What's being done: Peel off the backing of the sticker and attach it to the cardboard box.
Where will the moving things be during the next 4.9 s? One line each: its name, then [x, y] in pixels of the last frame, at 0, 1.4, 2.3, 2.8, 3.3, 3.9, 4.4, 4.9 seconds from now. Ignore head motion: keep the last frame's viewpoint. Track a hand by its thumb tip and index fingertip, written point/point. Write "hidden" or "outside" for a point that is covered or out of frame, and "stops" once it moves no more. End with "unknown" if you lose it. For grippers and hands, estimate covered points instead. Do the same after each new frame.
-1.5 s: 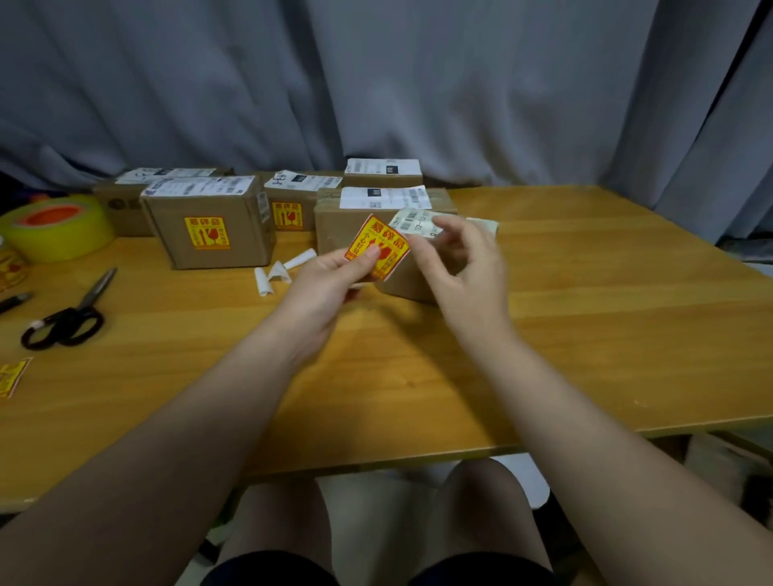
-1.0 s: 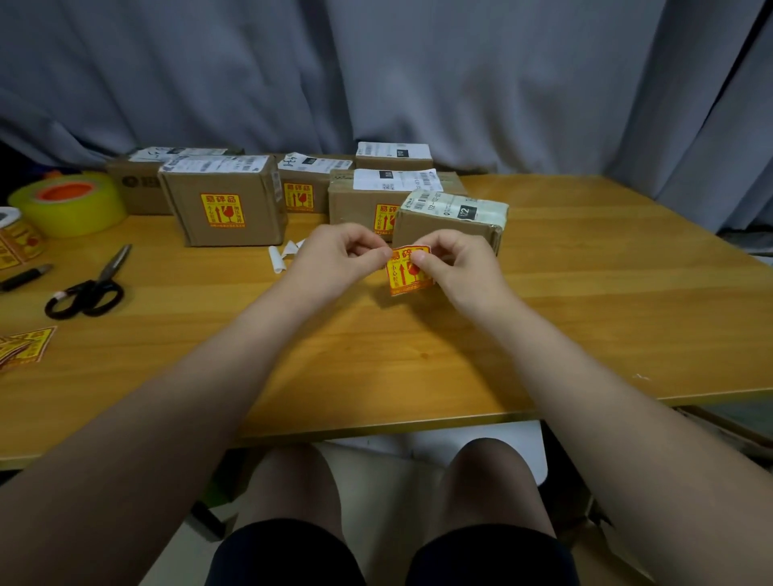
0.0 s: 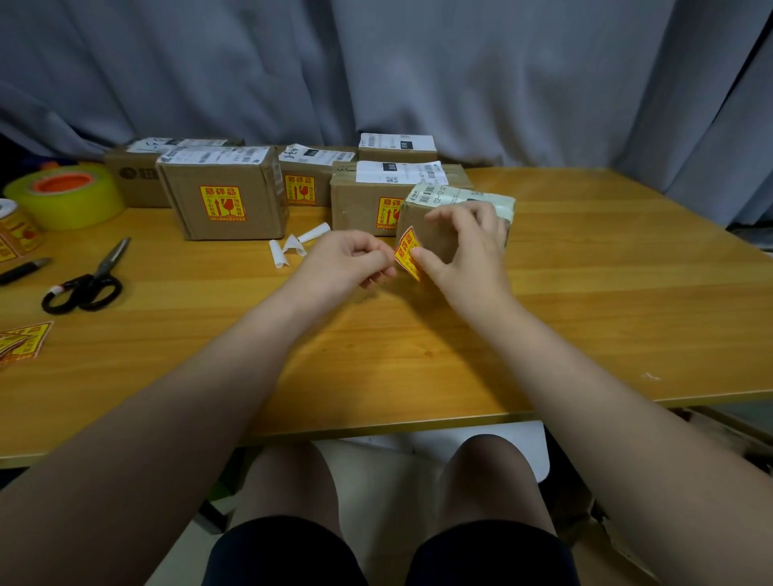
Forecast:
yellow and red fragile sticker: [408, 253] hidden [397, 256] [399, 262] [395, 250] [400, 270] [406, 247] [420, 239]
white sticker backing paper: hidden hidden [394, 251] [397, 260] [393, 250] [399, 270] [397, 247] [392, 241]
left hand: [390, 254]/[397, 261] [395, 261]/[399, 262] [391, 247]/[397, 261] [391, 254]/[392, 267] [375, 242]/[391, 254] [395, 245]/[397, 262] [393, 235]/[398, 254] [383, 232]/[386, 251]
right hand: [414, 249]/[424, 224] [400, 256]/[398, 262] [417, 241]/[398, 247] [407, 256]/[400, 261] [410, 243]/[398, 240] [395, 241]/[390, 244] [413, 222]/[403, 245] [439, 218]/[428, 237]

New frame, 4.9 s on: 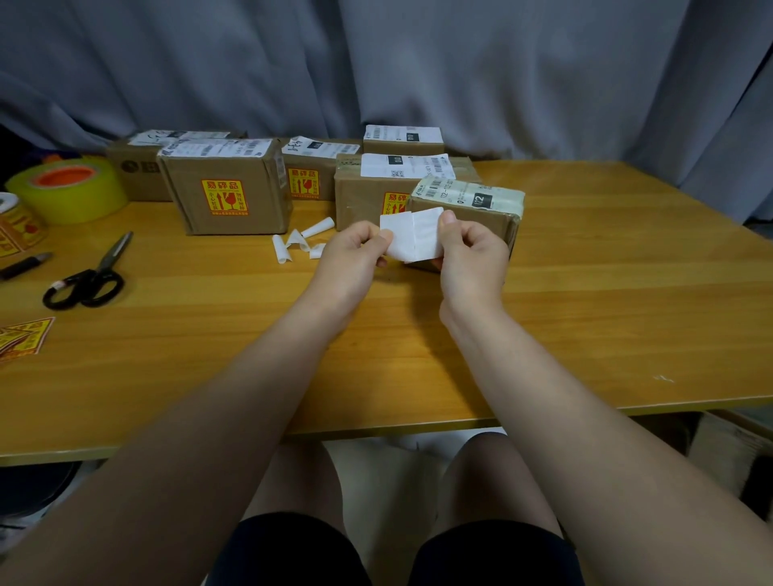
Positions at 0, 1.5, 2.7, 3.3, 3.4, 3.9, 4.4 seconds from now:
yellow and red fragile sticker: [426, 234] [422, 228] [412, 240] [489, 248] [479, 242] [451, 213] [454, 219]
small cardboard box with greenish label: [466, 227] [466, 227] [466, 227] [466, 227] [466, 224] [445, 217] [451, 220]
white sticker backing paper: [397, 237] [362, 251] hidden hidden hidden hidden hidden
left hand: [388, 228]/[391, 247] [351, 234]/[352, 237] [399, 228]/[399, 222] [437, 220]/[431, 173] [440, 219]/[440, 182] [418, 184]/[416, 183] [439, 181]/[430, 188]
right hand: [446, 213]/[435, 233] [422, 208]/[423, 213] [451, 227]/[459, 202] [504, 234]/[496, 231] [495, 228]/[489, 225] [457, 192]/[462, 202] [462, 193]/[468, 202]

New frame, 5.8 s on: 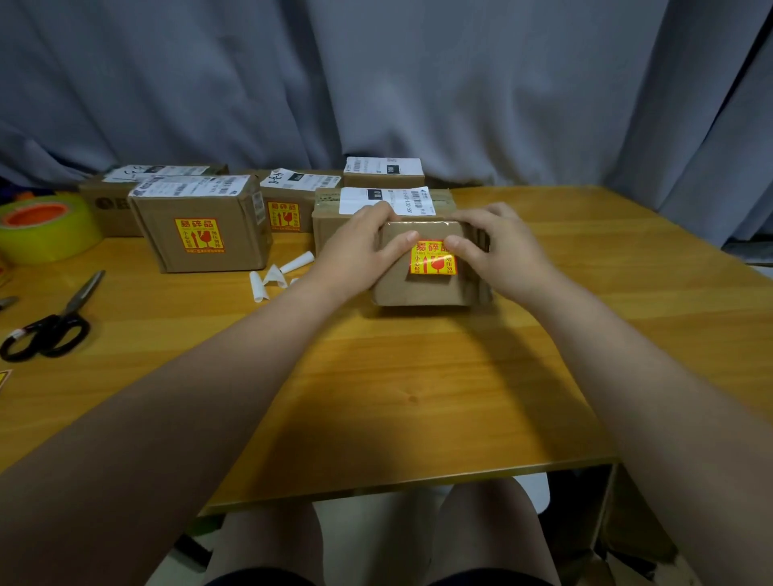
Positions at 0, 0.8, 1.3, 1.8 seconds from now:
yellow and red fragile sticker: [432, 257] [431, 274] [427, 285] [463, 286]
small cardboard box with greenish label: [431, 262] [426, 269] [424, 274] [456, 273]
left hand: [420, 230]/[402, 226] [421, 291]/[400, 228] [417, 267]/[398, 239] [411, 253]/[408, 219]
right hand: [446, 236]/[445, 211] [434, 295]/[445, 227] [438, 263]/[448, 239] [468, 282]/[481, 243]

